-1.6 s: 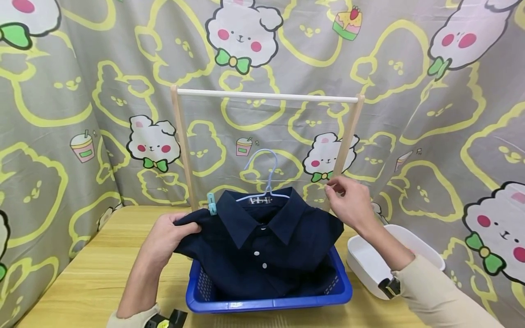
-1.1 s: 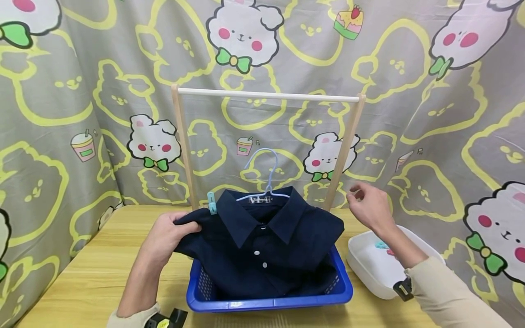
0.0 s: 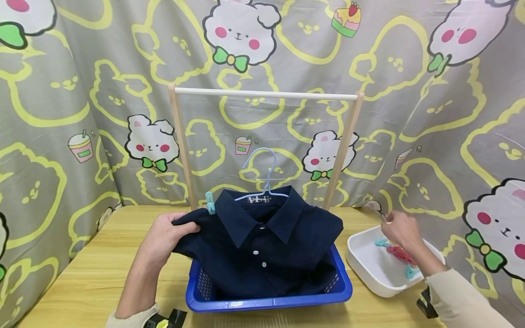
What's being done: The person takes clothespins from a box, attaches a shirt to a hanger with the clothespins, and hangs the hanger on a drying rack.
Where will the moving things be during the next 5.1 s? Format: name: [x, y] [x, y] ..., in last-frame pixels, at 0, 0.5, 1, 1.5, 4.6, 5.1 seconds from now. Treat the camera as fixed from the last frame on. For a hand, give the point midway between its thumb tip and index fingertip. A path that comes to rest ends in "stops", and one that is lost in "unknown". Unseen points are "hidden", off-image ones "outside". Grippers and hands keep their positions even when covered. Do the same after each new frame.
red clothespin: [396, 251] [396, 251] [392, 250] [391, 250] hidden [388, 237]
right hand: [391, 224] [399, 244] [399, 252] [402, 251] unknown

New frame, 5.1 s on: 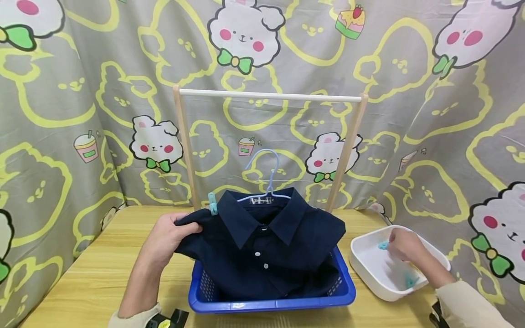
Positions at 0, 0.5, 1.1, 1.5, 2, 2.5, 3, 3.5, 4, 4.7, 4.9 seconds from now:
red clothespin: [392, 240] [383, 226] [367, 214] [359, 207] [350, 202] [336, 195] [324, 196] [318, 199] [316, 202] [313, 205] [312, 205]
right hand: [396, 247] [384, 230] [367, 217] [360, 202] [354, 193] [342, 186] [330, 187] [324, 190] [322, 193] [318, 195] [317, 195]

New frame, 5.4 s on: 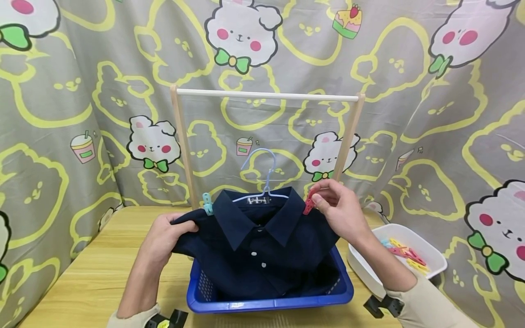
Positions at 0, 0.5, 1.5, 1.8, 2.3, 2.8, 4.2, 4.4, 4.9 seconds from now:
right hand: [313, 194] [313, 193] [328, 209] [326, 216] [322, 219] [321, 228] stops

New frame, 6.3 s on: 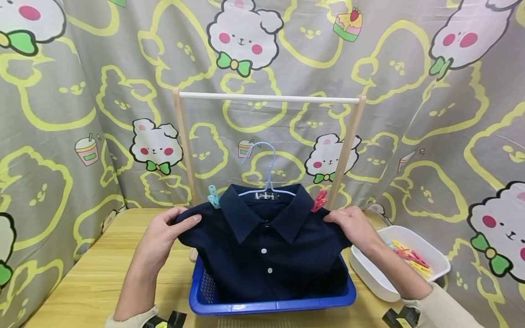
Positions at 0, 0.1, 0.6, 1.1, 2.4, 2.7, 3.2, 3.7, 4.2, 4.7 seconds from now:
light blue hanger: [269, 179] [269, 178] [276, 178] stops
teal clothespin: [213, 197] [213, 197] [219, 193] [221, 196] [223, 194] stops
left hand: [197, 220] [197, 219] [186, 208] [184, 207] [179, 143] [181, 132] [188, 139] [190, 143] stops

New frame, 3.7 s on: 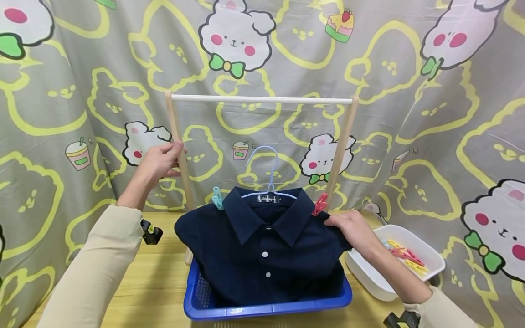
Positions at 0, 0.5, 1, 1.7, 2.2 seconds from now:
navy blue button shirt: [266, 251] [267, 250] [267, 250] [271, 246] [275, 243]
light blue hanger: [272, 182] [274, 182] [274, 180] [278, 174] [283, 169]
teal clothespin: [217, 199] [220, 197] [221, 197] [225, 190] [232, 183]
red clothespin: [320, 204] [322, 204] [323, 203] [327, 197] [332, 192]
right hand: [327, 222] [329, 223] [330, 221] [334, 217] [339, 212]

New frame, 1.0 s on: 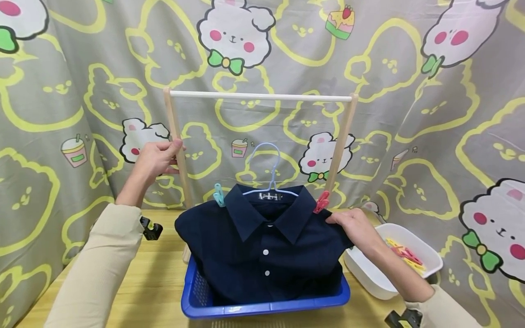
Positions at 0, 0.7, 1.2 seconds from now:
navy blue button shirt: [266, 249] [269, 245] [274, 242]
light blue hanger: [273, 179] [277, 173] [282, 168]
teal clothespin: [219, 195] [223, 188] [230, 181]
red clothespin: [322, 201] [326, 196] [332, 191]
right hand: [329, 220] [333, 216] [338, 211]

